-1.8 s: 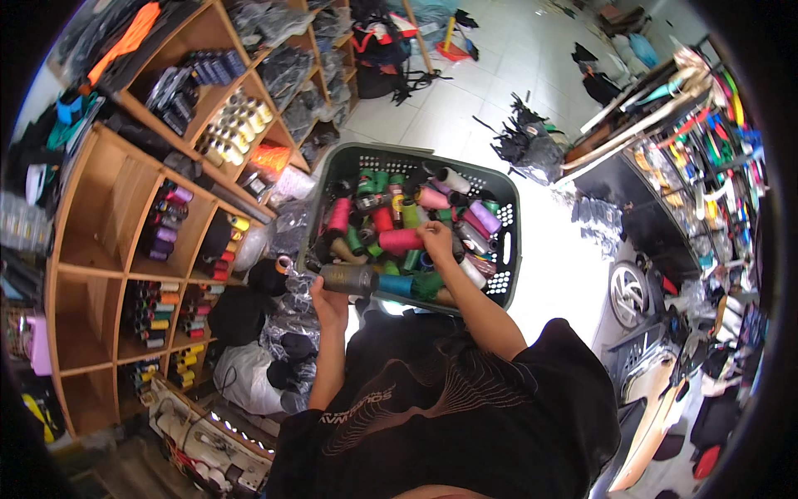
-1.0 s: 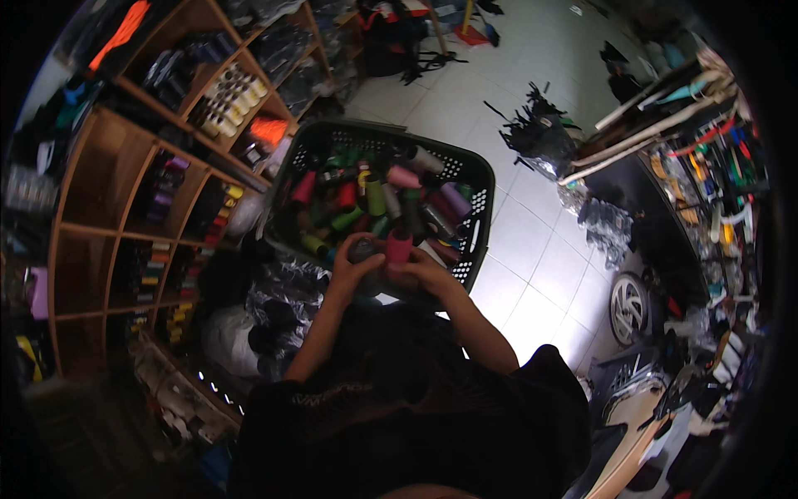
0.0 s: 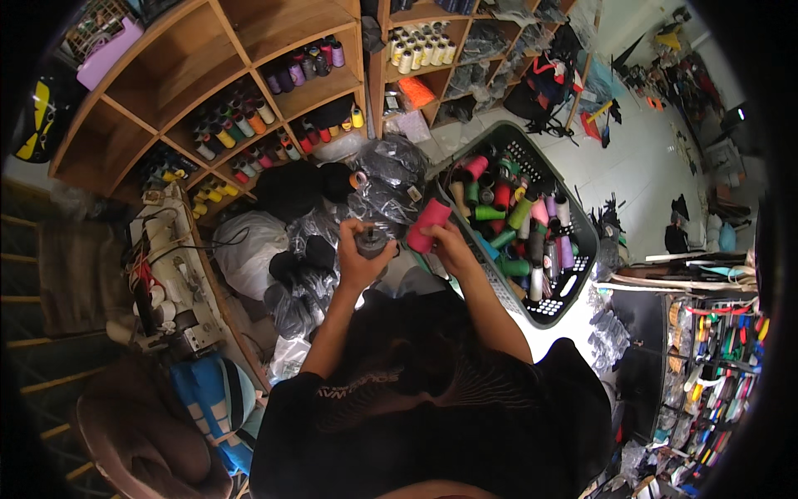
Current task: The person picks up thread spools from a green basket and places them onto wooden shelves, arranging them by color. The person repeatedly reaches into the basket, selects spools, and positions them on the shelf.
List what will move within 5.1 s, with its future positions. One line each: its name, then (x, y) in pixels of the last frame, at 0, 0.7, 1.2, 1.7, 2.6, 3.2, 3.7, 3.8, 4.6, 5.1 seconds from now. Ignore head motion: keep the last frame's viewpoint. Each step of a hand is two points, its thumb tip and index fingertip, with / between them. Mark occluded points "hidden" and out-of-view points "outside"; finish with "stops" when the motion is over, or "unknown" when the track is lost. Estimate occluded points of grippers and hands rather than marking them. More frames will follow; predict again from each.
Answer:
dark gray thread spool: (372, 242) (335, 240) (327, 252) (349, 232) (323, 145) (288, 69) stops
bright pink thread spool: (428, 226) (373, 182) (346, 177) (349, 198) (363, 183) (363, 173) (356, 178) (354, 177) (336, 47) (336, 51)
left hand: (393, 243)/(363, 228) (334, 216)/(316, 219) (322, 228)/(308, 231) (340, 217)/(341, 215) (338, 158)/(318, 146) (302, 80)/(278, 78) (305, 86)/(278, 82) (306, 86)/(279, 81) (304, 87)/(286, 85) (301, 89)/(289, 91)
right hand: (425, 229)/(421, 219) (367, 181)/(364, 181) (340, 174)/(342, 178) (341, 197)/(345, 194) (363, 176)/(355, 180) (365, 174)/(358, 178) (362, 176)/(353, 176) (358, 178)/(352, 176) (333, 55)/(343, 46) (332, 64)/(346, 51)

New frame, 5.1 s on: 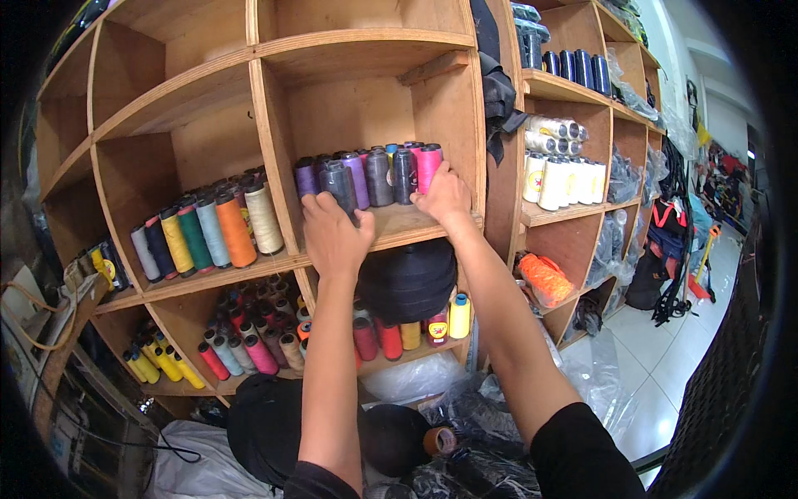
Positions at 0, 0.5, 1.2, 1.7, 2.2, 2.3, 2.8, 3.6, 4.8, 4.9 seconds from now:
dark gray thread spool: (338, 187) (337, 189) (326, 185) (309, 186) (310, 190) (309, 188) (310, 190) (317, 182) stops
left hand: (356, 211)/(331, 205) (363, 224)/(355, 225) (362, 228)/(343, 217) (362, 225)/(334, 216) (363, 224)/(334, 216) (363, 224)/(333, 216) (364, 222)/(336, 218) outside unknown
right hand: (419, 193)/(445, 169) (423, 195)/(440, 170) (417, 192)/(434, 190) (417, 195)/(433, 194) (418, 196)/(433, 193) (418, 196)/(433, 194) (418, 196)/(433, 193) (426, 427)/(441, 429) unknown

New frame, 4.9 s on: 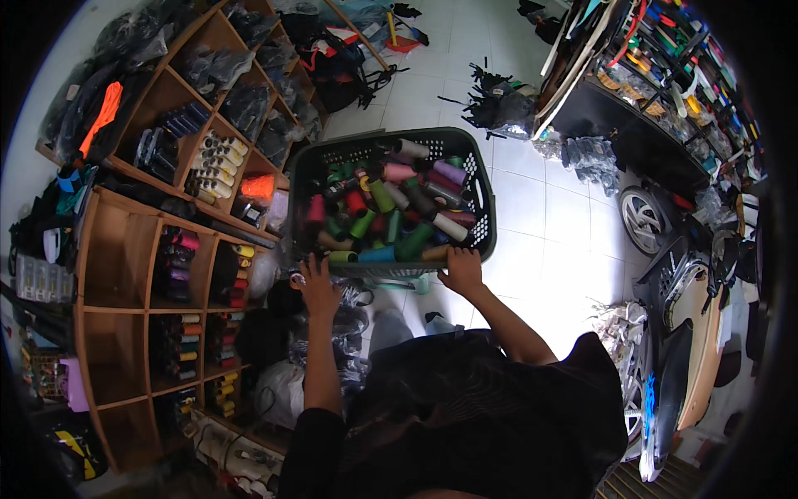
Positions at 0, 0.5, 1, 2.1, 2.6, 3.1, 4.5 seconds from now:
left hand: (338, 285)/(323, 259) (363, 281)/(341, 265) (354, 258)/(350, 238) (347, 252)/(345, 250) (348, 254)/(344, 258) (345, 249)/(343, 252) (132, 305)/(115, 293)
right hand: (445, 270)/(450, 255) (448, 280)/(455, 260) (449, 285)/(453, 264) (375, 254)/(385, 247) (379, 253)/(389, 249) (355, 239)/(363, 217) (350, 239)/(351, 214)

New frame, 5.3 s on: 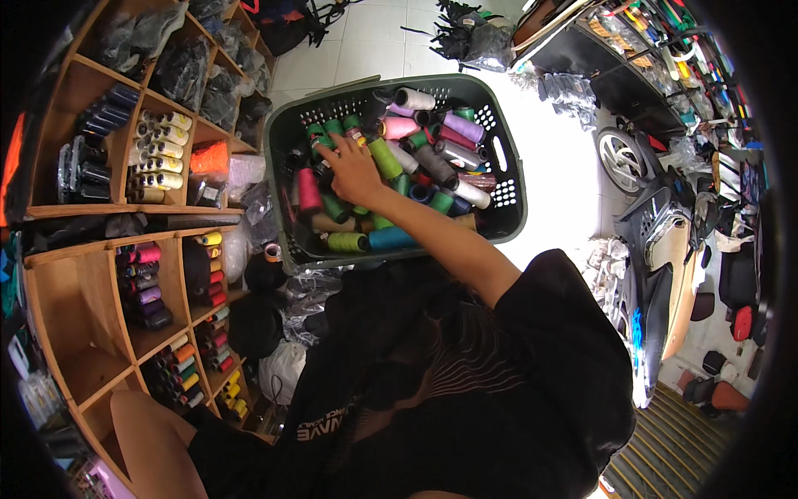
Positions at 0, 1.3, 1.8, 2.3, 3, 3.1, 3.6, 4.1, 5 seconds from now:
lime green thread spool: (348, 242) (348, 242) (348, 242) (348, 242) (343, 243) (346, 241) (371, 193) (361, 216) (361, 216)
teal blue thread spool: (390, 238) (390, 238) (390, 238) (390, 238) (390, 238) (390, 238) (393, 208) (390, 220) (390, 220)
left hand: outside (344, 212)/(330, 190) (619, 496)/(622, 491) outside/(614, 480) outside outside outside outside (303, 254)/(293, 242)
right hand: (334, 178)/(321, 148) (402, 210)/(403, 193) (398, 205)/(398, 189) (354, 214)/(339, 200) (345, 245)/(345, 236) (352, 247)/(350, 233) (336, 235)/(338, 224) (323, 245)/(341, 239) (358, 238)/(374, 219)

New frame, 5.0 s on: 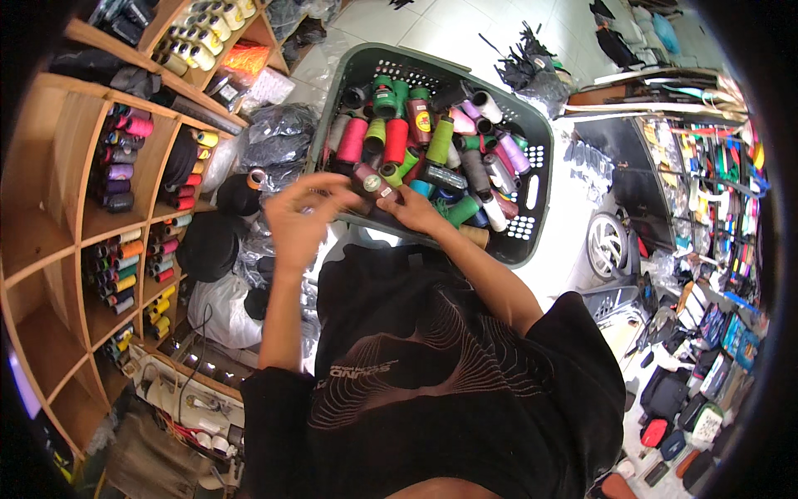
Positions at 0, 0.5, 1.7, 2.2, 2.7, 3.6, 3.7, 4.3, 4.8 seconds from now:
maroon labeled thread spool: (374, 185) (441, 175) (458, 198) stops
tan thread spool: (358, 182) (358, 182) (358, 182) (358, 182) (354, 201) (362, 207) (360, 203) stops
left hand: (345, 195)/(339, 178) (350, 160)/(357, 130) (362, 164)/(362, 157) (356, 184)/(341, 180) (344, 194)/(333, 173) (355, 191)/(354, 182) (351, 190)/(351, 174) (356, 205)/(343, 177) (350, 202)/(342, 185)
right hand: (376, 203)/(394, 191) (438, 191)/(450, 191) (455, 217)/(476, 213) stops

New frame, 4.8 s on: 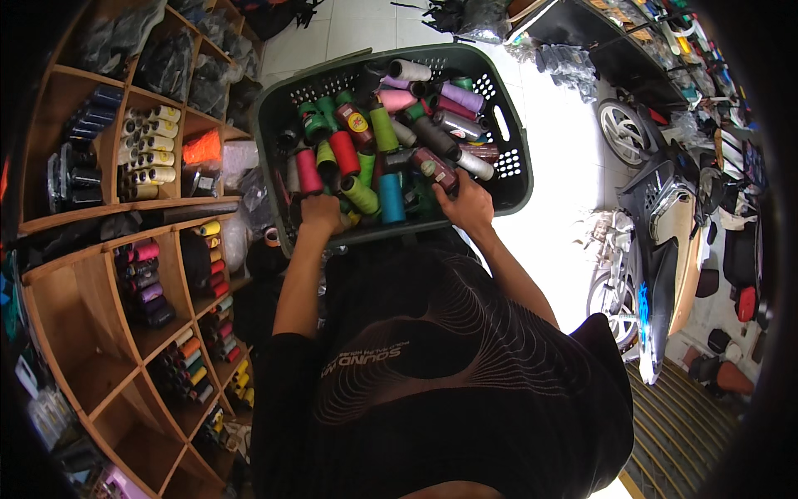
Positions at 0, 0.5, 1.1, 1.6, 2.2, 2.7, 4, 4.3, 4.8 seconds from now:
maroon labeled thread spool: (434, 170) (436, 168) (434, 172) (433, 198) (426, 193) (424, 194) (426, 179) stops
tan thread spool: (344, 222) (302, 145) (306, 151) stops
lime green thread spool: (359, 195) (359, 195) (359, 195) (359, 195) (359, 195) (360, 195) (353, 133) stops
left hand: (340, 225)/(328, 213) (295, 174)/(288, 145) (328, 200)/(329, 187) (320, 207)/(320, 193) (319, 208)/(320, 187) (352, 205)/(337, 182) (339, 179)/(335, 159) (329, 212)/(342, 200) (330, 227)/(339, 214)
right hand: (436, 187)/(458, 171) (437, 187)/(458, 172) (435, 191)/(458, 174) (432, 200)/(450, 194) (434, 190)/(450, 189) (428, 196)/(445, 189) (432, 196)/(454, 176) stops

